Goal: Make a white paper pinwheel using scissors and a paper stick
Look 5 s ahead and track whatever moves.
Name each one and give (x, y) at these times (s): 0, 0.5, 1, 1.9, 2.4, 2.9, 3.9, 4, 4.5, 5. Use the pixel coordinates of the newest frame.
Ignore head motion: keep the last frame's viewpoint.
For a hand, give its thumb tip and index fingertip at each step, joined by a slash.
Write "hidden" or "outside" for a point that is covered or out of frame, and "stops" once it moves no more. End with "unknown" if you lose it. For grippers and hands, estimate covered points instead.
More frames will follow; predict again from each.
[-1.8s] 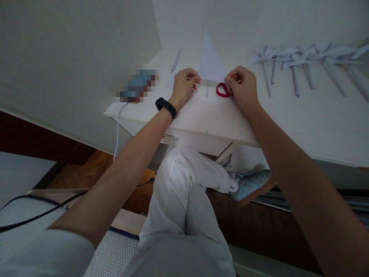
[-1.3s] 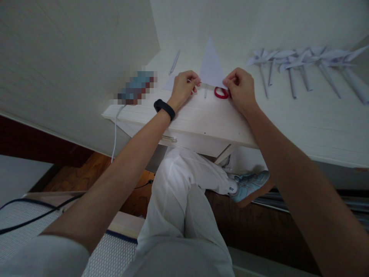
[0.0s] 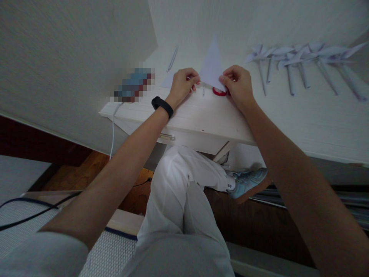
folded white paper triangle: (213, 68) (213, 70) (213, 70) (216, 75) (216, 78) (215, 78) (218, 81) (218, 82) (214, 83) (216, 85)
right hand: (217, 76)/(223, 78) (216, 75)/(223, 79) (215, 75)/(219, 78) (217, 74)/(225, 79) (218, 73)/(224, 78) (218, 74)/(224, 80) (222, 70)/(231, 85) (221, 69)/(230, 85) (219, 73)/(227, 89) (222, 69)/(226, 88)

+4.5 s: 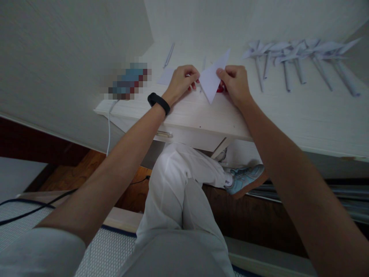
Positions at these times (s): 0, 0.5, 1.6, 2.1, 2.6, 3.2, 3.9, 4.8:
right hand: (216, 68)/(223, 84) (218, 64)/(223, 84) (219, 64)/(223, 84) (222, 60)/(225, 83) (226, 56)/(227, 81) (224, 58)/(227, 81) stops

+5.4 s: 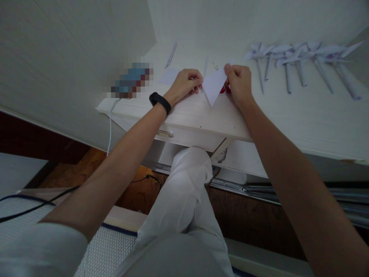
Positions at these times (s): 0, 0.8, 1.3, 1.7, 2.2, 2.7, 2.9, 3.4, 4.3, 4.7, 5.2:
right hand: (225, 61)/(226, 82) (226, 62)/(226, 84) (229, 60)/(228, 81) (228, 61)/(231, 81) (229, 63)/(231, 81) (231, 63)/(232, 79) (231, 64)/(231, 80) (231, 61)/(231, 79) (234, 62)/(232, 78) (228, 64)/(229, 80) (227, 63)/(229, 79)

